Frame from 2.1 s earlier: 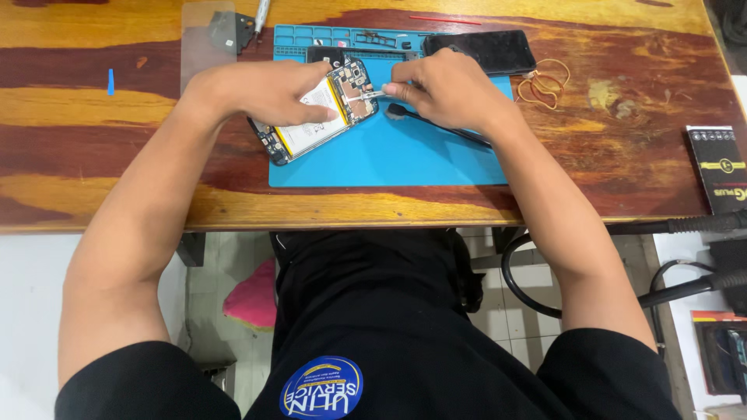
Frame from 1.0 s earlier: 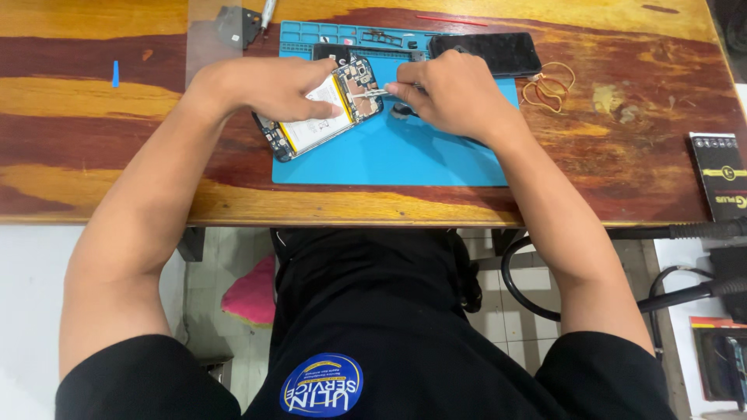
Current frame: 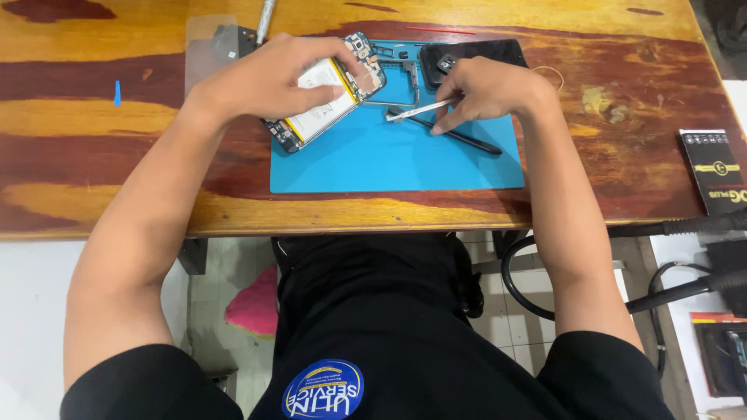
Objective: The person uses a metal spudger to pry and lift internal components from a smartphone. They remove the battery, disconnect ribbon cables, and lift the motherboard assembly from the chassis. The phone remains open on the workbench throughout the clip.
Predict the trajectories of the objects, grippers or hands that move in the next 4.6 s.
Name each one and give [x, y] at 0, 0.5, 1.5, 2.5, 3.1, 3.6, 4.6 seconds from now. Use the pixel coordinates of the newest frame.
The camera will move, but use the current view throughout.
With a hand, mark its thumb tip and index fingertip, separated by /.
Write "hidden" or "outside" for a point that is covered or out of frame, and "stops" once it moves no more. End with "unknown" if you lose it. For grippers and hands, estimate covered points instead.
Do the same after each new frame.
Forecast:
opened smartphone with white battery: [323, 94] [324, 78] [331, 63] [342, 66] stops
black cleaning brush: [445, 129] [406, 89] [422, 69] [385, 59] [398, 56] [381, 64] [393, 45]
metal spudger: [423, 108] [393, 98] [412, 70] [382, 86] [402, 75] [409, 85] [426, 59]
left hand: [337, 94]/[354, 72] [339, 79]/[339, 59] [342, 60]/[331, 47] [351, 69]/[340, 14] [341, 52]/[337, 13] [345, 46]/[350, 34] [347, 52]/[360, 42]
right hand: [439, 135]/[446, 118] [408, 107]/[397, 92] [401, 71]/[409, 90] [374, 68]/[399, 88] [393, 60]/[414, 82] [393, 65]/[378, 37] [404, 49]/[371, 54]

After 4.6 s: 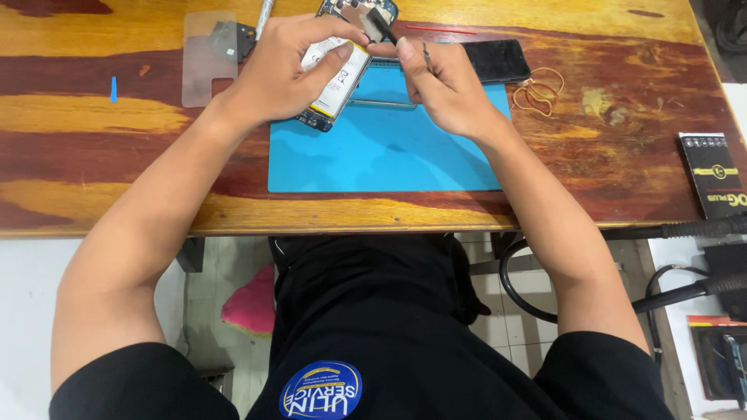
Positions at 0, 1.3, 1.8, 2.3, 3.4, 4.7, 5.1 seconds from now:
opened smartphone with white battery: [338, 62] [324, 38] [328, 38] [337, 46] [285, 21] [310, 38] [301, 30]
black cleaning brush: [399, 45] [434, 43] [425, 41] [423, 37] [402, 67] [391, 95] [394, 86]
left hand: [348, 50]/[361, 40] [331, 21]/outside [335, 22]/[324, 3] [340, 35]/[341, 25] outside [319, 3]/[342, 11] outside/[331, 1]
right hand: [405, 48]/[371, 52] [419, 43]/[421, 26] [416, 43]/[418, 44] [410, 36]/[423, 39] [391, 69]/[398, 67] [372, 103]/[379, 101] [376, 91]/[389, 89]

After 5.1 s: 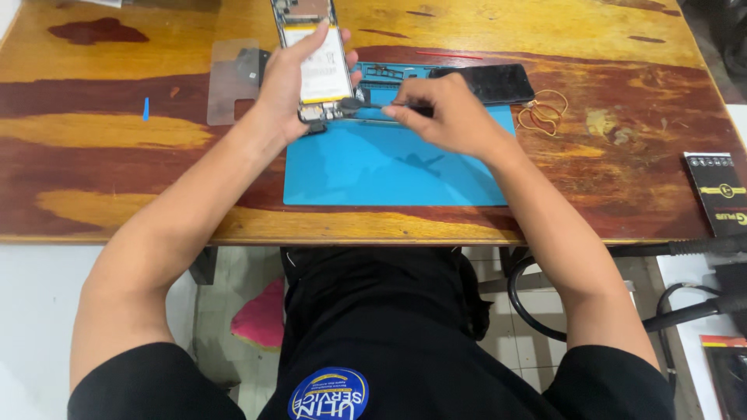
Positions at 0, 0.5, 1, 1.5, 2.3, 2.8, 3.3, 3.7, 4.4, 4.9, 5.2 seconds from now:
opened smartphone with white battery: [317, 56] [313, 57] [313, 55] [318, 58] [358, 85] [359, 93] [355, 91] [359, 92] stops
black cleaning brush: [404, 107] [401, 109] [400, 112] [399, 112] [417, 83] [424, 78] [425, 79] [424, 80] [441, 67] [453, 51] [433, 69]
metal spudger: hidden hidden hidden hidden hidden hidden hidden hidden hidden [440, 39] [420, 57]
left hand: [325, 19]/[345, 30] [316, 16]/[344, 30] [303, 11]/[340, 27] [301, 13]/[340, 24] [316, 25]/[385, 45] [346, 60]/[388, 70] [375, 80]/[380, 77] [377, 83]/[383, 83] [376, 91]/[382, 83] stops
right hand: [386, 111]/[399, 109] [384, 115]/[394, 112] [381, 117]/[393, 115] [383, 119]/[398, 116] [400, 85]/[414, 88] [407, 77]/[425, 75] [407, 80]/[425, 79] [406, 77]/[427, 81] [422, 65]/[445, 71] [435, 42]/[458, 60] [416, 64]/[439, 77]

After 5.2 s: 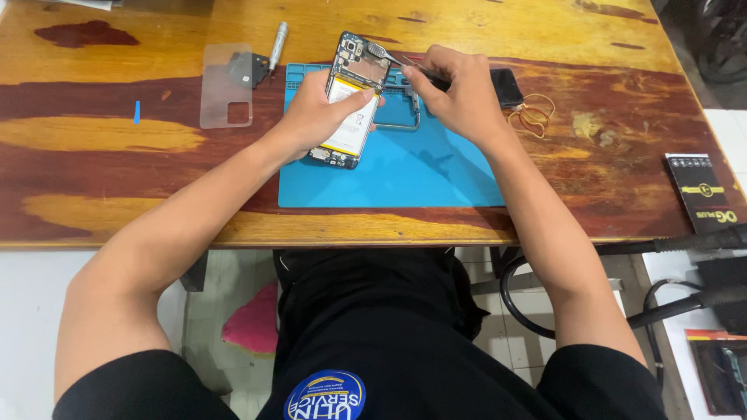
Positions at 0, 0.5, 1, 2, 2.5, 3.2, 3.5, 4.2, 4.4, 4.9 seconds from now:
black cleaning brush: [424, 73] [422, 74] [420, 75] [416, 80] [428, 72] [443, 59] [421, 75] [429, 75] [409, 89] [412, 87]
metal spudger: [411, 62] [411, 63] hidden hidden hidden [434, 44] hidden hidden hidden hidden
right hand: [407, 68]/[430, 81] [405, 70]/[428, 80] [403, 72]/[424, 81] [392, 79]/[414, 87] [406, 77]/[422, 81] [422, 46]/[437, 59] [400, 70]/[418, 85] [408, 73]/[430, 84] [393, 88]/[410, 92] [395, 88]/[412, 89]

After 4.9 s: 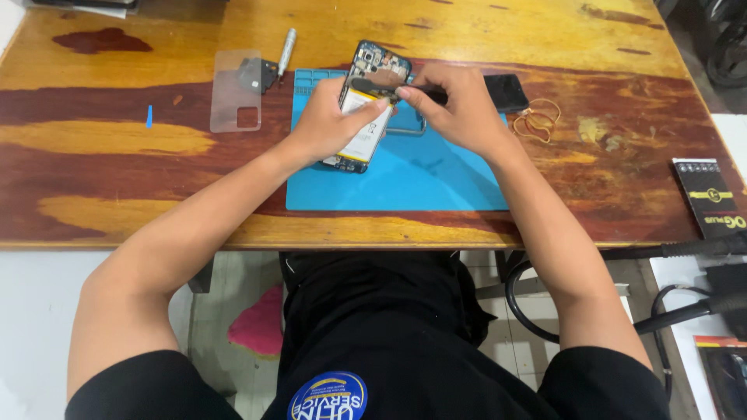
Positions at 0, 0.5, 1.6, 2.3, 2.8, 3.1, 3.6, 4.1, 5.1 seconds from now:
black cleaning brush: [418, 92] [428, 76] [422, 88] [432, 80] [431, 86] [423, 86] [431, 76] [428, 82] [442, 73]
right hand: [401, 92]/[417, 93] [414, 72]/[429, 81] [399, 82]/[424, 89] [405, 75]/[431, 82] [408, 87]/[427, 88] [402, 85]/[425, 86] [409, 68]/[436, 77] [405, 81]/[431, 88] [417, 64]/[444, 75]

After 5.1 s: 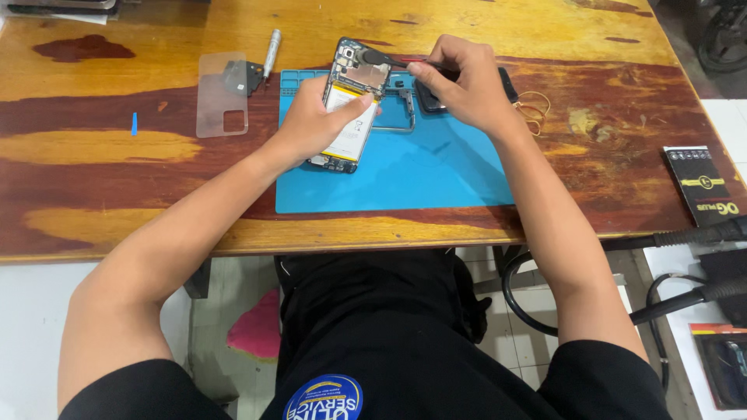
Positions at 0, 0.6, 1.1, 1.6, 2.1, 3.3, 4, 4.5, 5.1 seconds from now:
opened smartphone with white battery: [351, 106] [352, 105] [349, 105] [350, 105] [330, 87] [316, 79] [336, 92] [339, 91] [341, 95]
black cleaning brush: [431, 69] [425, 71] [421, 68] [417, 69] [437, 73] [405, 95] [400, 79] [400, 78] [434, 109]
metal spudger: hidden hidden hidden hidden [432, 63] [380, 86] [380, 97] [384, 95] [377, 120]
left hand: [368, 101]/[373, 91] [369, 100]/[372, 93] [367, 99]/[369, 95] [367, 100]/[368, 93] [343, 64]/[352, 73] [267, 25]/[342, 44] [315, 55]/[357, 63] [314, 54]/[361, 65] [329, 61]/[341, 45]
right hand: [405, 61]/[432, 71] [395, 67]/[420, 77] [395, 61]/[419, 73] [396, 61]/[413, 74] [422, 63]/[436, 68] [388, 93]/[387, 84] [386, 104]/[387, 97] [388, 99]/[393, 97] [348, 138]/[366, 99]

